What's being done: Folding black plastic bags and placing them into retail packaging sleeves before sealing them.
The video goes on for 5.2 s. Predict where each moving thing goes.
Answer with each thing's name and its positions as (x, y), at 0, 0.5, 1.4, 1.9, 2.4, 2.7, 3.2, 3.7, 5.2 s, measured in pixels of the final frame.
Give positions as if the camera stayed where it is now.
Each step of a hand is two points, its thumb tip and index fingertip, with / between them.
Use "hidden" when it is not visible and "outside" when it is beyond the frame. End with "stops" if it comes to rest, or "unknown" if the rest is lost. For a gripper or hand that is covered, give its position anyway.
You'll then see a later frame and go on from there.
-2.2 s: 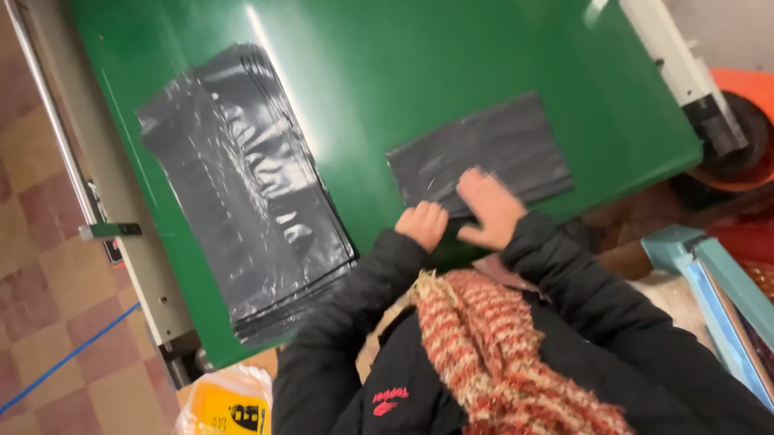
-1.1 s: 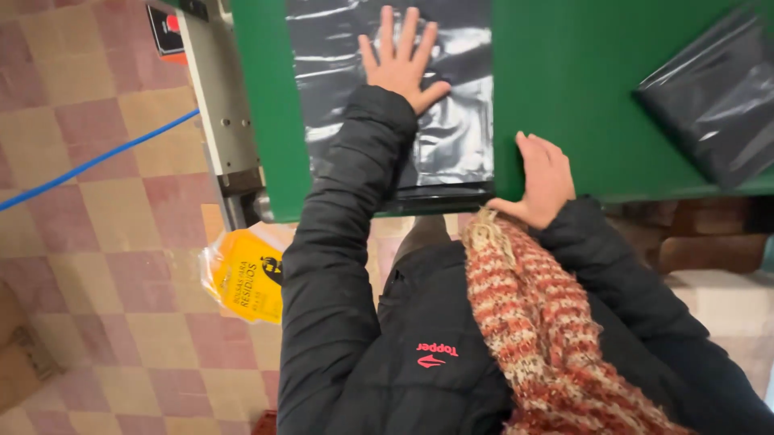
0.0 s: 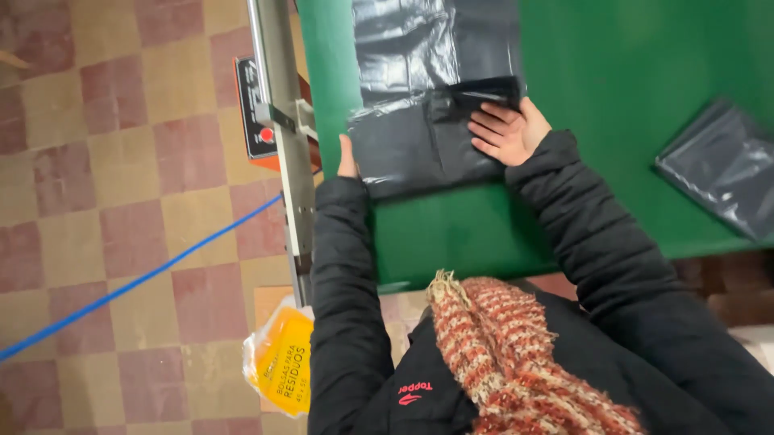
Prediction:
stack of black plastic bags: (435, 97) (437, 83) (437, 124) (443, 96) (433, 115) (446, 124) (487, 159) (502, 173) (596, 244)
yellow printed packaging sleeve: (285, 362) (285, 362) (285, 362) (285, 362) (285, 362) (285, 362) (285, 362) (285, 362) (471, 172)
left hand: (339, 135)/(347, 127) (379, 132)/(372, 133) (349, 120)/(349, 119) (449, 119)/(438, 88) (418, 166)/(381, 122) (405, 196)/(400, 179) (433, 144)/(433, 161) (493, 148)/(481, 143) (495, 189)/(482, 180)
right hand: (524, 95)/(484, 108) (465, 31)/outside (494, 162)/(477, 146) (412, 92)/(412, 76) (454, 131)/(474, 83) (445, 180)/(450, 132) (511, 195)/(500, 197) (540, 161)/(570, 113) (618, 228)/(605, 203)

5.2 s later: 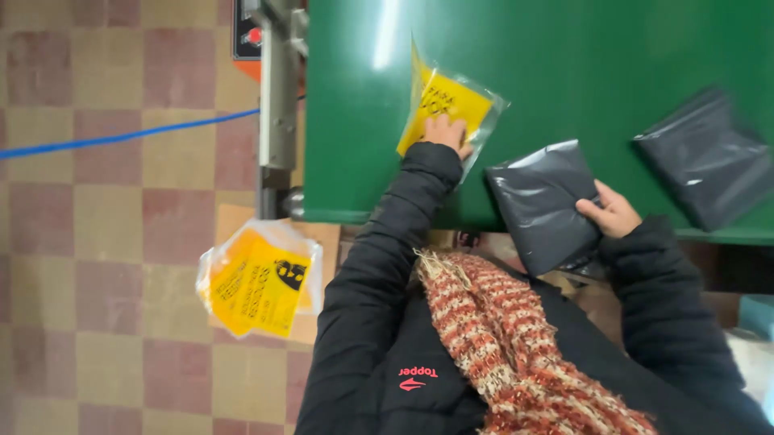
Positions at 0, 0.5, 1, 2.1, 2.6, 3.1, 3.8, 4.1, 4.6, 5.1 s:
stack of black plastic bags: (705, 157) (705, 157) (705, 157) (705, 157) (705, 157) (705, 157) (654, 162) (682, 191) (632, 207) (616, 186)
stack of black plastic bags: (547, 205) (506, 178) (464, 192) hidden hidden hidden hidden hidden hidden hidden
yellow printed packaging sleeve: (447, 118) (452, 109) (434, 116) (440, 158) (470, 127) (460, 149) stops
yellow printed packaging sleeve: (269, 290) (269, 290) (269, 290) (269, 290) (260, 290) (266, 294) (551, 87) (592, 104) (596, 94) (608, 77)
left hand: (468, 144)/(459, 133) (470, 135)/(460, 120) (466, 135)/(466, 131) (429, 192)/(423, 186) (298, 241)/(293, 247) (288, 256)/(284, 261) (575, 126)/(576, 118) (604, 159)/(598, 143) (608, 146)/(607, 133) (609, 142)/(609, 129)
right hand: (575, 204)/(570, 179) (530, 176)/(531, 158) (473, 178)/(473, 150) (542, 144)/(554, 155) (574, 125)/(562, 132) (628, 96)/(630, 79) (661, 166)/(706, 156) (699, 201)/(718, 198) (650, 209)/(646, 183) (615, 164)/(624, 162)

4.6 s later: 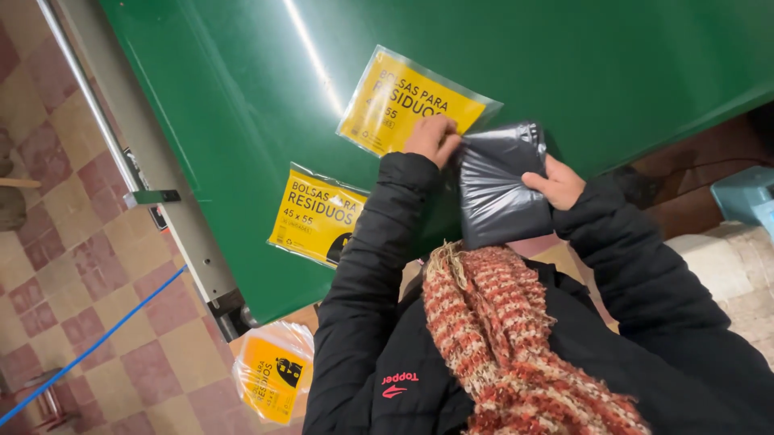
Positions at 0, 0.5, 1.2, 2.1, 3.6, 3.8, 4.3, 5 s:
stack of black plastic bags: (503, 185) (467, 181) (463, 184) hidden hidden hidden hidden hidden
yellow printed packaging sleeve: (322, 219) (322, 219) (322, 219) (322, 219) (345, 212) (335, 243) (462, 297) (651, 221)
yellow printed packaging sleeve: (411, 111) (403, 98) (429, 143) (386, 139) (345, 207) (328, 242) (462, 296) (630, 195)
left hand: (459, 139)/(452, 128) (435, 151)/(426, 142) (423, 203)/(420, 199) (348, 182)/(341, 179) (356, 203)/(307, 188) (347, 239)/(303, 207) (466, 286)/(473, 266) (618, 135)/(617, 140)
right hand: (522, 176)/(512, 152) (480, 147)/(491, 139) (513, 167)/(517, 174) (435, 64)/(457, 88) (409, 184)/(414, 183) (366, 233)/(369, 223) (488, 337)/(487, 313) (722, 204)/(719, 207)

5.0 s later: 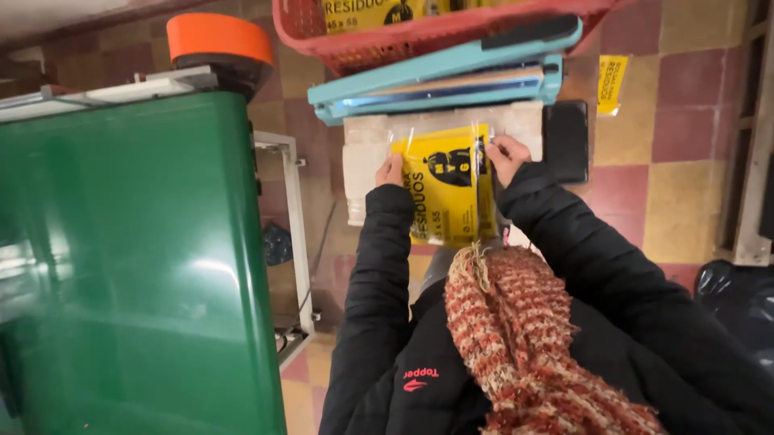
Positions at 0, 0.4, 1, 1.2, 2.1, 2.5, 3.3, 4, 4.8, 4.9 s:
yellow printed packaging sleeve: (469, 187) (481, 146) (482, 131) (480, 130) (477, 137) stops
yellow printed packaging sleeve: (439, 184) (397, 153) (398, 148) (396, 146) (395, 145) (382, 129) stops
light blue heat sealer arm: (447, 63) (447, 63) (447, 63) (447, 63) (447, 63) (447, 62) (431, 79) (426, 75) stops
left hand: (397, 155)/(405, 155) (361, 114)/(358, 116) (359, 98)/(356, 107) (355, 99)/(352, 105) (349, 97)/(347, 104) (417, 129)/(391, 106) (449, 146)/(432, 113) (378, 173)/(354, 158) (367, 176)/(342, 167) (367, 176)/(342, 167)
right hand: (489, 148)/(491, 150) (509, 95)/(518, 93) (519, 72)/(527, 73) (517, 71)/(530, 69) (485, 47)/(494, 43) (435, 48)/(436, 36) (443, 65)/(446, 55) (440, 60)/(442, 51) stops

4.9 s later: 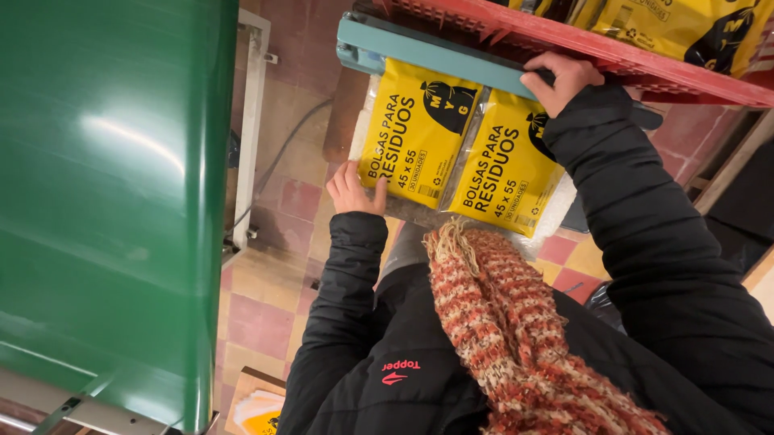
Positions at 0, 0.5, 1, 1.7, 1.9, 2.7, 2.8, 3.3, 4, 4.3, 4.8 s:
yellow printed packaging sleeve: (508, 163) (508, 163) (508, 163) (546, 201) (598, 230) outside outside hidden hidden hidden hidden
yellow printed packaging sleeve: (417, 134) (420, 138) (413, 146) (405, 178) (380, 223) outside outside hidden hidden hidden hidden
light blue heat sealer arm: (490, 69) (492, 73) (509, 84) (541, 108) stops
stack of black plastic bags: hidden hidden (13, 232) (13, 232) (13, 232) (13, 232) (13, 232) (229, 165) (212, 207) (216, 187) (275, 146)
left hand: (381, 179)/(355, 161) (405, 146)/(366, 119) (402, 144)/(360, 111) (383, 185)/(364, 168) (348, 225)/(327, 211) (260, 343)/(244, 331) (254, 330)/(241, 320) (351, 273)/(318, 251) (331, 266)/(322, 259) (228, 258)/(226, 252) (217, 218)/(213, 214)
right hand: (525, 77)/(530, 63) (524, 77)/(529, 65) (560, 125)/(548, 126) (573, 230)/(578, 207) (662, 283)/(679, 251) outside outside (409, 88)/(441, 50) (386, 98)/(383, 47) (354, 69)/(360, 78) outside

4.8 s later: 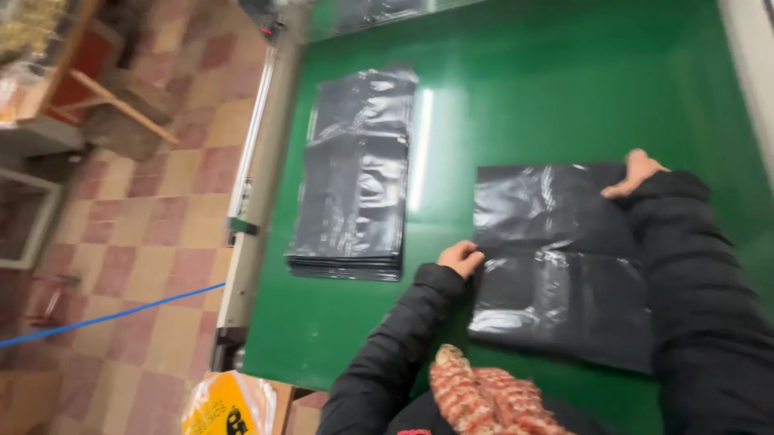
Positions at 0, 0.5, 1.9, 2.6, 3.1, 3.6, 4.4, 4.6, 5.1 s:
stack of black plastic bags: (562, 260) (567, 286) (547, 279) (605, 324) (649, 308) stops
stack of black plastic bags: (354, 175) (354, 175) (354, 175) (354, 175) (365, 166) (343, 227) (395, 220) (399, 221) (372, 228)
left hand: (481, 252)/(475, 248) (484, 242)/(475, 243) (492, 321)/(490, 298) (540, 302)/(528, 273) (410, 276)/(395, 231) (396, 313)/(397, 305) (348, 258)/(351, 263) (350, 233)/(346, 236) (347, 235)/(339, 244)
right hand: (603, 159)/(621, 132) (641, 251)/(645, 244) (563, 299)/(596, 272) (653, 373)/(668, 366) (467, 204)/(451, 222) (432, 303)/(411, 279) (450, 183)/(466, 164) (445, 176)/(462, 146) (410, 192)/(405, 178)

